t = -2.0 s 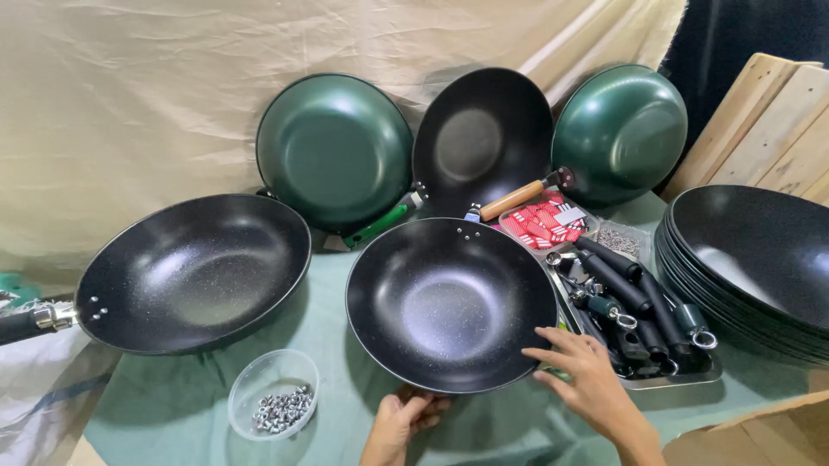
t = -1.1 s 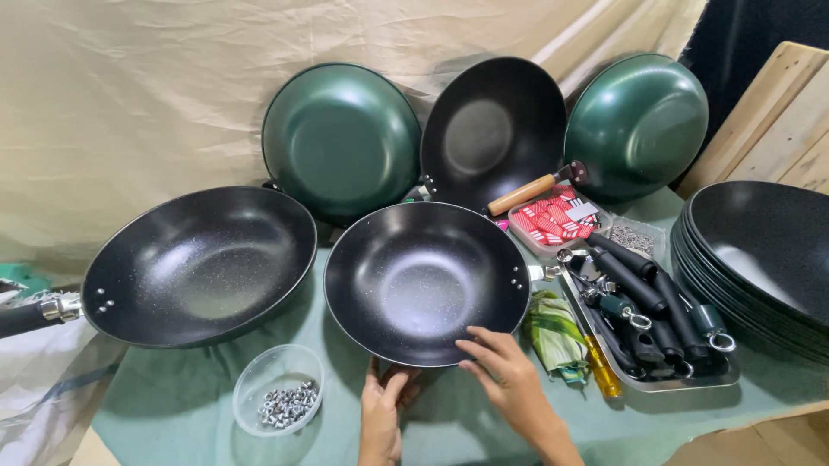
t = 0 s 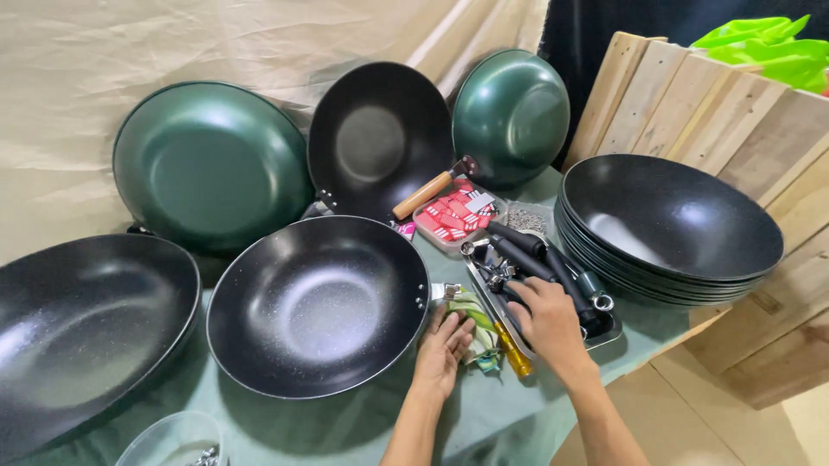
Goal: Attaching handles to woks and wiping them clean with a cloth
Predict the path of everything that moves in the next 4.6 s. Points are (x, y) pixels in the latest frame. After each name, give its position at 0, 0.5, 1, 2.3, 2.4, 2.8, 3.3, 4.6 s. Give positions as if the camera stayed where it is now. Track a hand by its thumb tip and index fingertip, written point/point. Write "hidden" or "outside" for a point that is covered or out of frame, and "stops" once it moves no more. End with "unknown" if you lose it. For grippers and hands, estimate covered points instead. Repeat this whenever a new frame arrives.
black tubular handle grip: (525, 259) (525, 259) (525, 259) (525, 259) (525, 259) (525, 259) (528, 263) (512, 306)
green handle end cap with threaded rod and ring: hidden (522, 287) (571, 295) (560, 304) (549, 291) (518, 288) stops
left hand: (456, 317)/(446, 305) (440, 290)/(442, 282) (450, 309)/(443, 295) (440, 302)/(448, 294) stops
right hand: (510, 305)/(509, 283) (525, 298)/(522, 278) (581, 305)/(578, 282) (570, 315)/(563, 291) (554, 301)/(553, 278) (523, 284)/(524, 272) (554, 269)/(553, 250) (551, 296)/(547, 293)

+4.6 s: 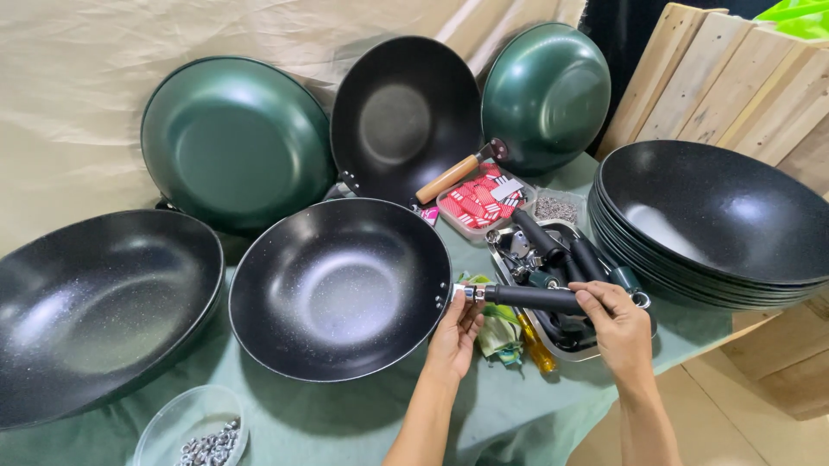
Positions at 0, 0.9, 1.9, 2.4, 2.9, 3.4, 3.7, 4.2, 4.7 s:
green handle end cap with threaded rod and ring: (540, 280) (540, 280) (540, 280) (548, 272) (615, 304) (673, 350) (659, 350) (590, 307) (580, 301)
left hand: (463, 290)/(469, 287) (461, 291)/(467, 286) (482, 294)/(486, 304) stops
right hand: (579, 292)/(574, 288) (569, 306)/(579, 275) (566, 283)/(570, 276) (570, 287)/(575, 284) (629, 328)/(625, 310) (703, 367)/(701, 353) (690, 365)/(685, 348) (618, 305)/(608, 299) (592, 307)/(614, 269)

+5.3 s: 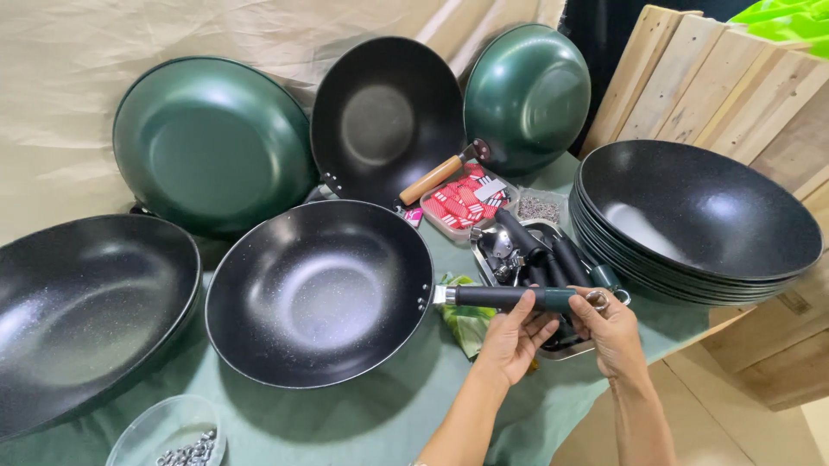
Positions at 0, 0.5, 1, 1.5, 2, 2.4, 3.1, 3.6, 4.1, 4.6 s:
right hand: (574, 297)/(571, 289) (584, 318)/(588, 296) (589, 303)/(586, 290) (590, 303)/(582, 295) (588, 306)/(583, 295) (584, 297)/(578, 299) (585, 295)/(580, 301) (583, 291)/(583, 284) (585, 292)/(593, 325) (590, 308)/(583, 309)

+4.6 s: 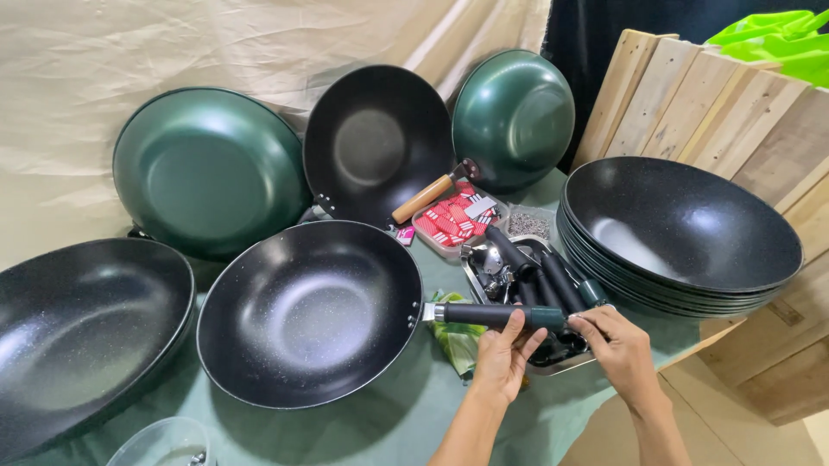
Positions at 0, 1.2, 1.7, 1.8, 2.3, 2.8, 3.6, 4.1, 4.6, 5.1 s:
black speckled wok with metal handle socket: (311, 315) (311, 315) (312, 316) (311, 315) (311, 314) (307, 315) (306, 315) (302, 317) (300, 319) (291, 290)
black tubular handle grip: (484, 315) (485, 314) (485, 313) (485, 313) (484, 311) (482, 313) (479, 311) (476, 304) (475, 304) (471, 292)
green handle end cap with threaded rod and ring: (545, 318) (546, 315) (545, 315) (545, 315) (544, 312) (541, 314) (539, 310) (534, 301) (532, 300) (538, 292)
left hand: (519, 312)/(522, 308) (521, 310)/(522, 306) (520, 310)/(522, 306) (520, 309)/(521, 305) (520, 307)/(523, 306) (516, 309)/(519, 307) (512, 306)/(517, 303) (508, 298)/(511, 298) (506, 295)/(511, 293) (523, 318)/(537, 320)
right hand: (576, 322)/(569, 323) (570, 310)/(567, 315) (565, 301)/(580, 332) (565, 303)/(564, 312) (567, 305)/(576, 330) (560, 301)/(570, 324) (566, 323)/(557, 299) (562, 310)/(553, 292) (557, 304)/(548, 294) (550, 282)/(546, 272)

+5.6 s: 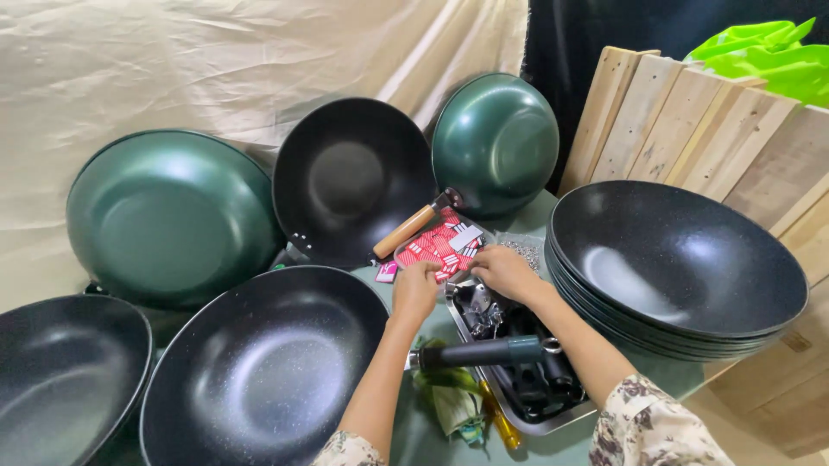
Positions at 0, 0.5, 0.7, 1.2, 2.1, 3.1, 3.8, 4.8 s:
red and white paper tag: hidden hidden hidden (439, 262) (450, 289) (454, 375) (410, 419) (333, 446)
thin metal tag chain: hidden hidden hidden hidden (492, 244) (472, 335) (403, 387) hidden
left hand: (431, 272)/(441, 268) (433, 272)/(436, 263) (433, 273)/(434, 265) (432, 238)/(435, 246) (447, 260)/(446, 259) (449, 349)/(469, 356) (400, 390)/(411, 400) (358, 410)/(363, 396)
right hand: (468, 270)/(466, 268) (442, 261)/(451, 259) (436, 266)/(451, 257) (460, 250)/(457, 255) (495, 247)/(494, 248) (486, 325)/(481, 327) (416, 373)/(416, 363) (327, 414)/(325, 410)

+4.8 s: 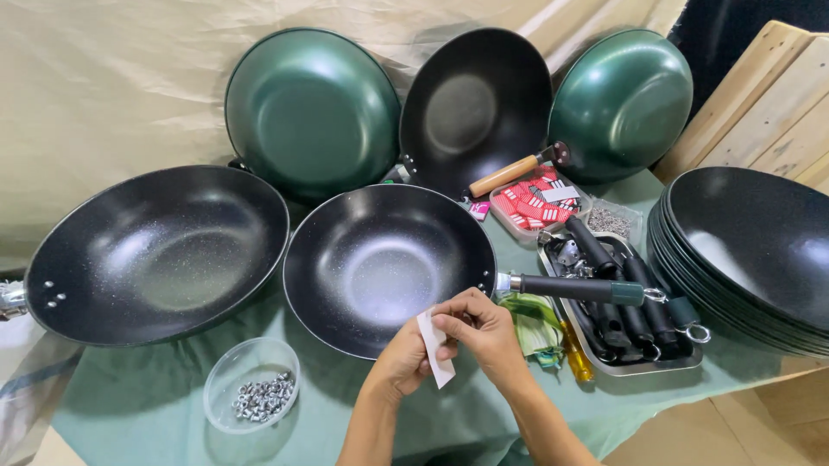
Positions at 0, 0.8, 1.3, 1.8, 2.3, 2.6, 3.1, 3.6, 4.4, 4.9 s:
red and white paper tag: (435, 347) (447, 331) (448, 325) (449, 323) (456, 344) (456, 345) (451, 347) (516, 347) hidden hidden
left hand: (458, 325)/(462, 315) (438, 317)/(443, 309) (441, 314)/(447, 309) (446, 323)/(449, 309) (444, 311)/(453, 307) (449, 313)/(456, 312) (450, 314)/(454, 320) (512, 319)/(513, 315) (603, 319)/(605, 319) (566, 330)/(566, 336)
right hand: (436, 320)/(434, 317) (453, 305)/(449, 308) (454, 307)/(452, 299) (455, 309)/(459, 302) (459, 312)/(456, 306) (462, 314)/(461, 307) (462, 317)/(458, 308) (535, 320)/(525, 308) (651, 323)/(656, 310) (597, 339)/(590, 328)

